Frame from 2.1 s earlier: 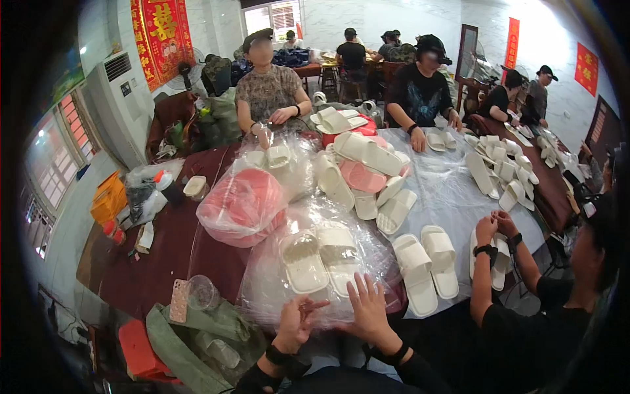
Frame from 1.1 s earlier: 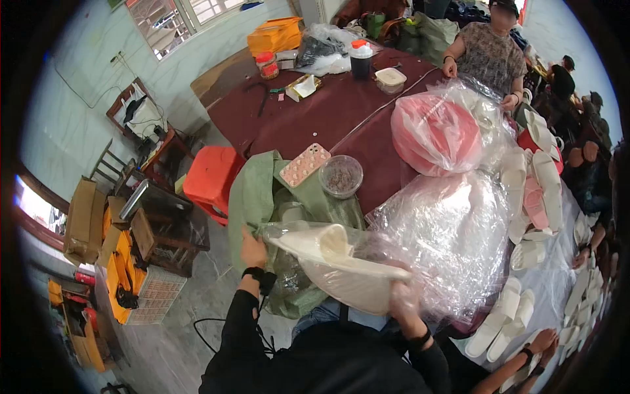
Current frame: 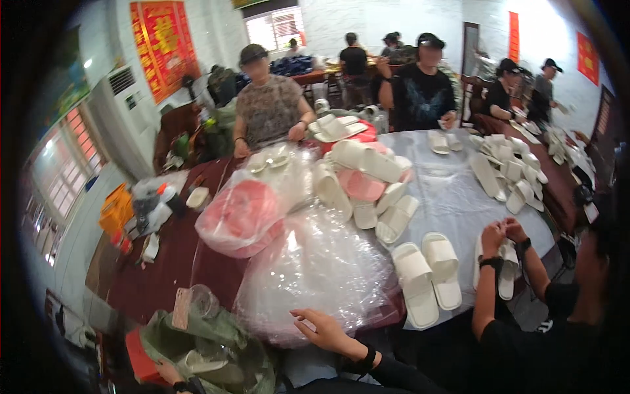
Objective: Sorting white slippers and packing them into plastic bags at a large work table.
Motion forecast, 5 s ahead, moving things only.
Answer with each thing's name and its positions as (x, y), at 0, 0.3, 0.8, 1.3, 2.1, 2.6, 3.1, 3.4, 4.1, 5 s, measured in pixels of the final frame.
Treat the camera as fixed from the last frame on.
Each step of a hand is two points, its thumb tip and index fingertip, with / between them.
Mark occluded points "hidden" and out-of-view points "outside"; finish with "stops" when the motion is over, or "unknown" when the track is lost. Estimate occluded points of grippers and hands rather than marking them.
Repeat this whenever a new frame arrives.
pair of white slippers: (427, 277) (427, 277) (427, 277) (417, 272) (410, 267) (377, 301) (385, 310) (371, 314) (352, 342) (336, 346)
left hand: (148, 369)/(141, 370) (166, 335)/(147, 326) (303, 314)/(293, 296) (303, 322)/(298, 308) (299, 329)/(295, 315) (306, 330)/(302, 311) (294, 325)/(293, 308) (288, 308)/(292, 302) (310, 311)/(302, 289) (269, 273)/(271, 278)
right hand: (285, 330)/(280, 318) (306, 319)/(304, 307) (369, 292)/(377, 278) (403, 284)/(409, 275) (414, 274)/(415, 260) (387, 320)/(387, 301) (393, 332)/(393, 310) (386, 339)/(384, 317) (371, 365)/(359, 343) (363, 371)/(347, 352)

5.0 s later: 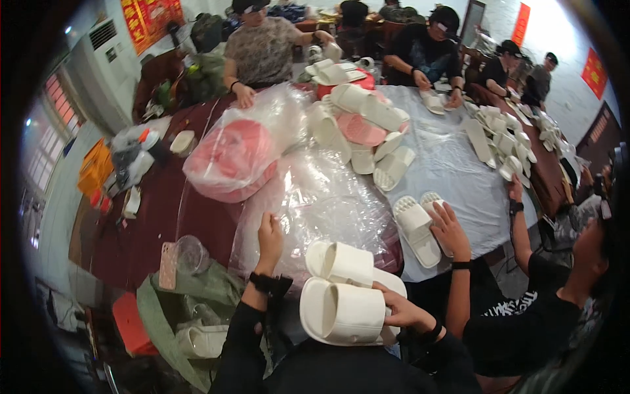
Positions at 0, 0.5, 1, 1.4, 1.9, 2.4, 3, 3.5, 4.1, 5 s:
pair of white slippers: (348, 294) (342, 276) (343, 261) (345, 252) (333, 229) (348, 217) (326, 223) stops
clear plastic bag: (315, 217) (309, 216) (308, 217) (322, 218) (328, 216) (348, 213) (327, 225) stops
left hand: (275, 218)/(276, 223) (278, 217)/(279, 222) (298, 249)/(296, 235) (299, 242)/(300, 232) (317, 253)/(320, 243) (353, 302)/(359, 293) (312, 265)/(310, 255) (301, 261)/(312, 257) (313, 269)/(318, 262) (318, 270)/(321, 269)
right hand: (371, 322)/(356, 301) (360, 298)/(348, 278) (345, 282)/(341, 268) (333, 271)/(340, 265) (316, 256)/(319, 248) (324, 257)/(329, 245) (317, 239)/(323, 231) (316, 266)/(316, 245) (325, 276)/(324, 251) (342, 282)/(343, 267)

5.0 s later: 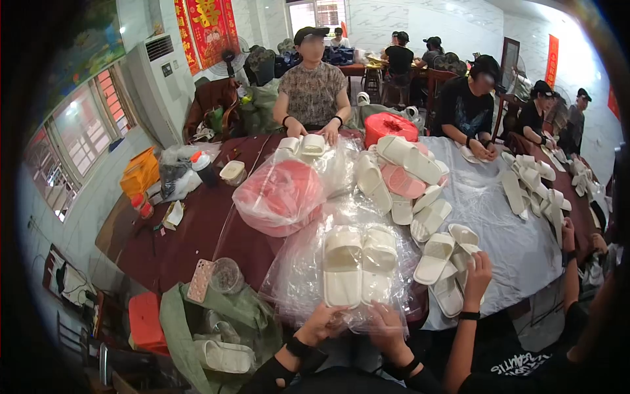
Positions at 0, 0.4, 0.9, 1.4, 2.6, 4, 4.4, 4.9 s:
pair of white slippers: (359, 264) (359, 265) (362, 267) (358, 270) (177, 337) (213, 334) (210, 325) (211, 324)
clear plastic bag: (359, 268) (359, 267) (361, 270) (359, 272) (178, 339) (222, 342) (214, 329) (214, 326)
left hand: (348, 307)/(350, 306) (340, 298)/(341, 300) (344, 299)/(364, 305) (354, 313)/(364, 312) (266, 371)/(259, 358) (227, 344)/(229, 342) (201, 340)/(204, 342) (197, 331)/(189, 335)
right hand: (368, 321)/(372, 307) (382, 318)/(416, 292) (375, 309)/(374, 296) (359, 321)/(362, 300) (383, 313)/(391, 290) (370, 315)/(376, 296) (360, 311)/(366, 292) (360, 312)/(367, 294)

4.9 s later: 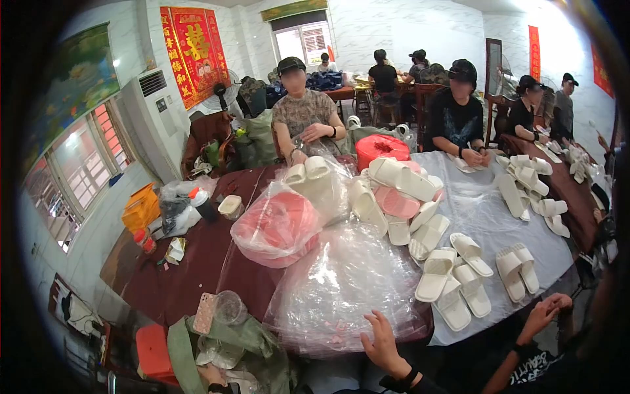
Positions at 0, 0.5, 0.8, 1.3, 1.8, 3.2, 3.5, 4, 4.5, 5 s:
left hand: (204, 362)/(198, 366) (208, 363)/(189, 359) (202, 357)/(191, 354) (291, 336)/(283, 325) (344, 336)/(342, 321) (345, 339)/(343, 325) (343, 340)/(342, 327) (343, 340)/(341, 326) (346, 347)/(343, 332) (342, 341)/(340, 327)
right hand: (363, 335)/(368, 317) (355, 340)/(357, 322) (352, 335)/(356, 316) (353, 337)/(355, 317) (382, 327)/(386, 310) (443, 302)/(458, 283) (449, 271)/(456, 260) (448, 265)/(460, 259) (451, 269)/(464, 262) (449, 262)/(460, 255)

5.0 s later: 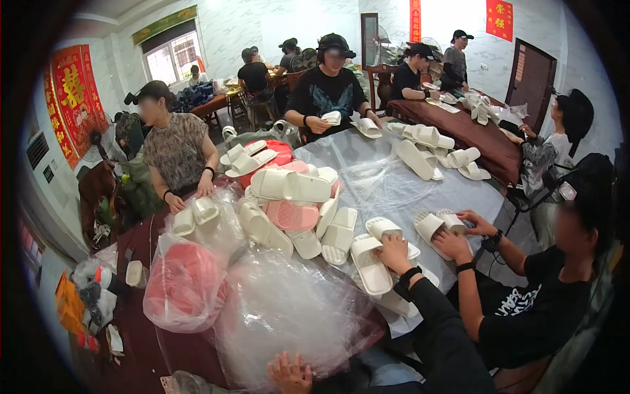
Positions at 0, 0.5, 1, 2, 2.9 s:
pair of white textured slippers: (380, 254) (377, 252) (370, 289) outside (338, 375)
clear plastic bag: hidden hidden hidden (282, 314) (265, 329)
left hand: (308, 369)/(298, 358) (309, 367)/(297, 357) (307, 361)/(289, 347) (267, 344)/(271, 335) (314, 345)/(311, 328)
right hand: (373, 252)/(382, 240) (378, 243)/(381, 238) (373, 280)/(371, 264) (354, 386)/(338, 379) (356, 368)/(348, 357)

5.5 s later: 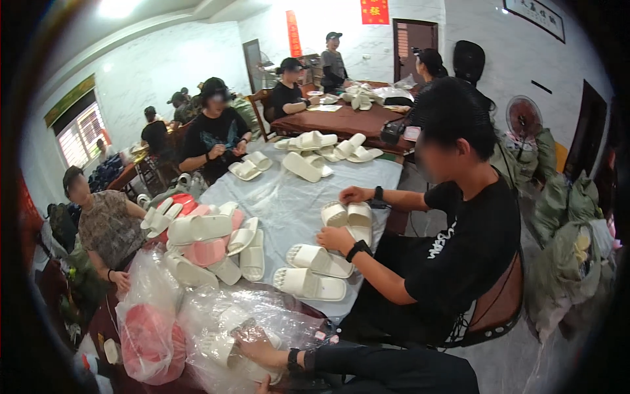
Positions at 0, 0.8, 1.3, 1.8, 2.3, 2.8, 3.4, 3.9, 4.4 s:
clear plastic bag: (241, 340) (247, 348) (251, 352) (245, 353) (248, 349) (256, 345) (255, 342) (252, 347) (244, 352)
left hand: (261, 375)/(274, 386) (268, 381)/(265, 370) (277, 382)/(273, 371) (251, 383)/(261, 367) (263, 380)/(269, 370) (261, 385)/(264, 375) (260, 383)/(265, 373) (260, 364)/(276, 357) (272, 367)/(273, 353)
right hand: (240, 347)/(238, 339) (273, 374)/(258, 363) (290, 363)/(279, 354) (302, 372)/(291, 358) (305, 356)/(304, 353) (319, 337)/(319, 332) (317, 339)/(317, 333) (297, 328)/(292, 334) (278, 372)/(262, 349)

